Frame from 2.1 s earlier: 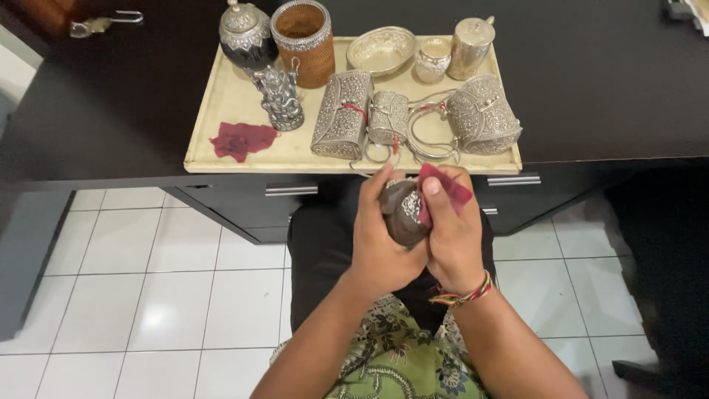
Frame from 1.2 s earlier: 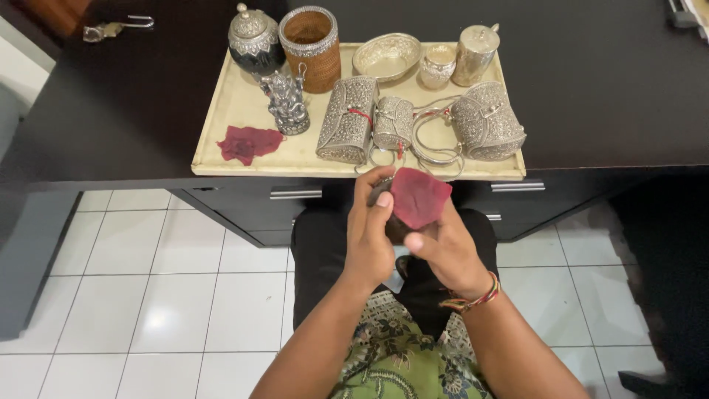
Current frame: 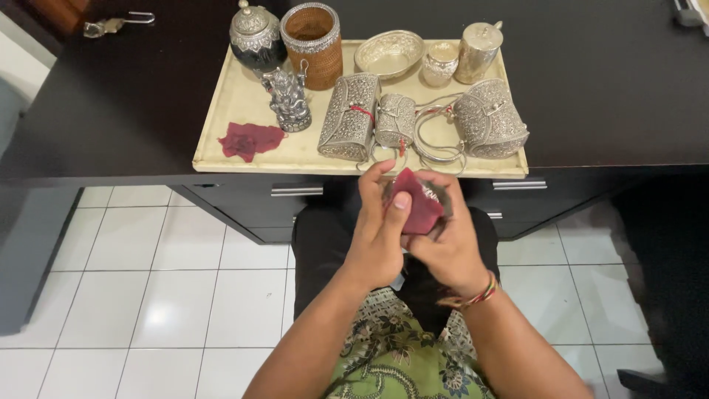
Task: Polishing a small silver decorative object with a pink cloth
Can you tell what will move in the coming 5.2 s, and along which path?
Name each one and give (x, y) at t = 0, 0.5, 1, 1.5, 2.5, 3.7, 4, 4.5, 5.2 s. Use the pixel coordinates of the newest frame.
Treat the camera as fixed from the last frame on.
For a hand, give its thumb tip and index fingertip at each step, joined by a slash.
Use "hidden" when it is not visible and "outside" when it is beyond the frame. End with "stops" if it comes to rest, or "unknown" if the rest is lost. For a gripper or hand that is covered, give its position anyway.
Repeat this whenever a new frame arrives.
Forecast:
pink polishing cloth: (413, 204) (411, 198) (415, 205) (411, 209) (410, 215) (409, 215) (407, 217) (407, 217) (397, 228)
left hand: (400, 197)/(393, 169) (404, 189)/(390, 176) (403, 192)/(386, 166) (406, 192)/(389, 167) (402, 197)/(377, 163) (398, 195)/(382, 163) (403, 201)/(378, 162) (405, 200)/(383, 162) (393, 216)/(375, 172)
right hand: (404, 235)/(423, 170) (399, 240)/(420, 187) (403, 239)/(420, 181) (403, 236)/(416, 181) (402, 242)/(416, 190) (405, 242)/(417, 193) (398, 244)/(411, 198) (402, 243)/(413, 197) (394, 252)/(410, 203)

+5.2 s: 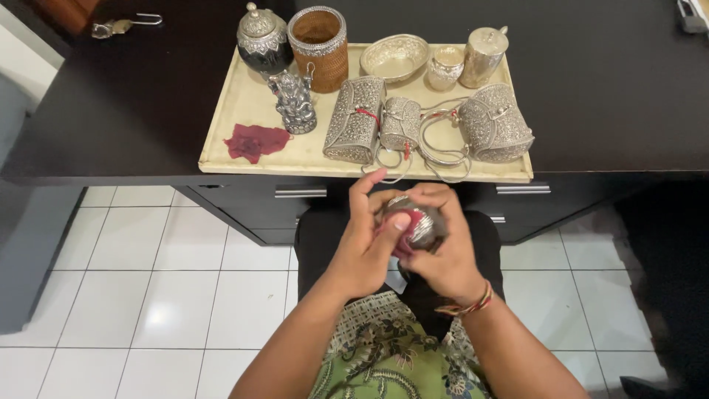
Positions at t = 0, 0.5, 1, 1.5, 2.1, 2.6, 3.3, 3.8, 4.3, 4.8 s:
dark ornament with silver filigree trim: (418, 224) (416, 227) (417, 227) (424, 225) (424, 226) (427, 224) (431, 222) (431, 228) (431, 228) (429, 233)
pink polishing cloth: (403, 231) (410, 231) stops
left hand: (400, 219)/(382, 175) (409, 213)/(392, 183) (410, 214)/(386, 183) (420, 209)/(394, 190) (411, 213)/(388, 194) (415, 209)/(396, 192) (418, 204)/(403, 184) (420, 208)/(403, 191) (423, 208)/(404, 189) (427, 209)/(405, 190)
right hand: (399, 255)/(416, 206) (402, 255)/(410, 214) (406, 257)/(415, 210) (412, 250)/(426, 208) (409, 254)/(423, 210) (413, 252)/(426, 208) (403, 243)/(434, 201) (397, 248)/(430, 207) (398, 245)/(429, 207) (395, 248)/(427, 212)

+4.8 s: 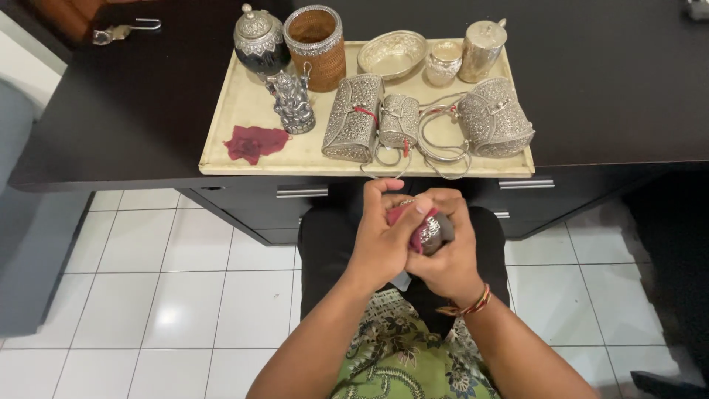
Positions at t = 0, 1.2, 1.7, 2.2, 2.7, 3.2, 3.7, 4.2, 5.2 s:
left hand: (426, 205)/(404, 186) (408, 217)/(416, 189) (411, 223)/(397, 184) (414, 218)/(397, 181) (421, 210)/(401, 184) stops
right hand: (395, 245)/(427, 208) (400, 243)/(430, 208) (398, 242)/(426, 209) (402, 244)/(428, 208) (394, 248)/(426, 218) (390, 250)/(422, 221) (386, 252)/(414, 218) (391, 249)/(420, 211) (403, 248)/(433, 201)

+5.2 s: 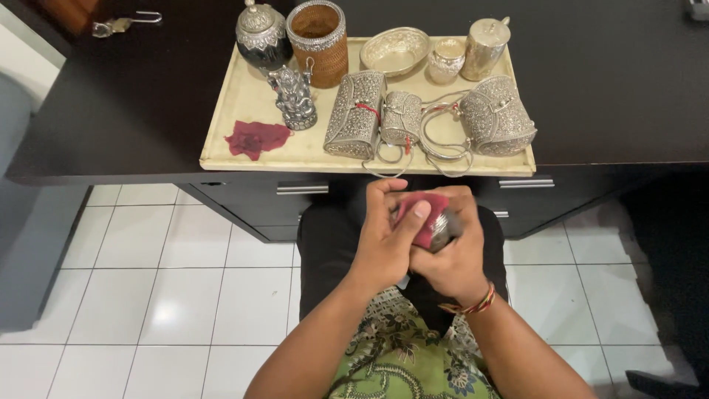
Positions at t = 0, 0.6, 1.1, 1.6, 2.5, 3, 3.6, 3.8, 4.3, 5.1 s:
dark ornament with silver filigree trim: (432, 227) (429, 226) (431, 223) (429, 226) (429, 225) (429, 218) (429, 206) (426, 215) stops
pink polishing cloth: (420, 215) (420, 209) (422, 206) (423, 210) (419, 210) (418, 208) (417, 213) (413, 204) (414, 199) (418, 215)
left hand: (422, 208)/(405, 185) (423, 205)/(407, 185) (425, 203)/(408, 181) (423, 202)/(408, 182) (422, 197)/(405, 180) (418, 192)/(402, 177) (420, 205)/(407, 179) (416, 189)/(402, 175) (419, 188)/(405, 172) (417, 196)/(400, 176)
right hand: (404, 246)/(434, 200) (393, 242)/(425, 208) (396, 241)/(427, 204) (394, 241)/(426, 208) (394, 241)/(429, 195) (394, 233)/(425, 191) (407, 223)/(435, 183) (389, 232)/(420, 187) (387, 233)/(420, 194) (393, 235)/(423, 190)

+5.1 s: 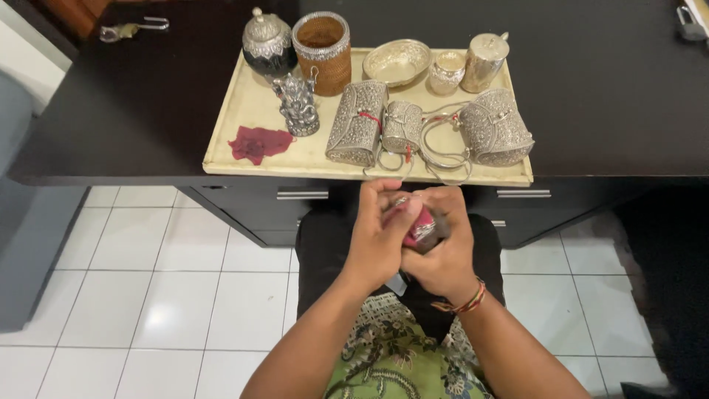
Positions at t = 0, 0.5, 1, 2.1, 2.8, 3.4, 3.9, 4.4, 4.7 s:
dark ornament with silver filigree trim: (423, 226) (426, 224) (425, 227) (423, 231) (413, 233) (405, 234) (394, 229) (389, 228) (389, 222)
pink polishing cloth: (417, 223) (416, 224) (415, 227) (413, 229) (414, 216) (400, 235) (399, 238) (404, 232) (400, 241)
left hand: (416, 204)/(399, 185) (415, 204)/(400, 186) (412, 207)/(403, 189) (422, 206)/(404, 192) (434, 274)/(397, 187) (423, 261)/(399, 208) (419, 258)/(381, 206) (411, 245)/(374, 209) (416, 244)/(375, 201)
right hand: (392, 242)/(422, 198) (396, 243)/(427, 197) (392, 245)/(420, 202) (390, 245)/(417, 208) (436, 212)/(426, 200) (410, 239)/(431, 199) (407, 245)/(398, 227) (403, 252)/(402, 208) (406, 259)/(399, 226)

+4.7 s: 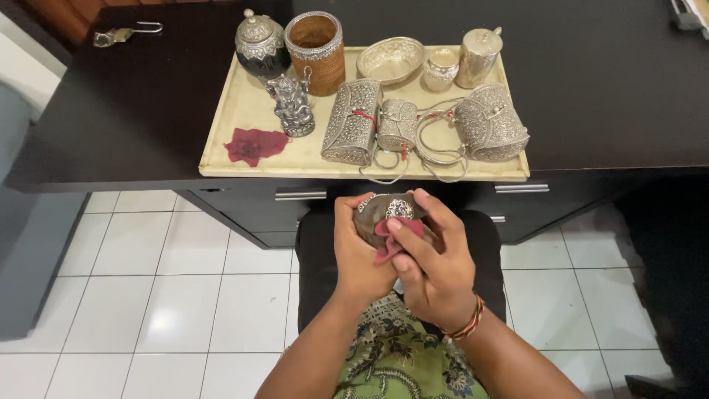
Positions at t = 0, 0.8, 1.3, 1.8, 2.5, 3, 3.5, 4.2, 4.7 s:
dark ornament with silver filigree trim: (387, 219) (384, 220) (389, 228) (394, 230) (395, 228) (398, 227) (403, 234) (391, 228) (393, 226)
pink polishing cloth: (397, 237) (392, 236) (407, 222) (410, 224) (402, 234) (410, 226) (415, 214) (415, 228) (423, 219)
left hand: (414, 240)/(372, 198) (422, 245)/(370, 199) (419, 250)/(375, 202) (429, 255)/(382, 204) (427, 252)/(384, 199) (429, 252)/(384, 203) (432, 254)/(387, 207) (416, 247)/(379, 197) (421, 248)/(381, 197)
right hand: (403, 255)/(395, 223) (415, 226)/(407, 201) (421, 202)/(420, 199) (414, 221)/(419, 216) (409, 235)/(409, 221) (420, 218)/(417, 213) (428, 208)/(423, 213) (427, 222)/(425, 216) (424, 229)/(423, 196)

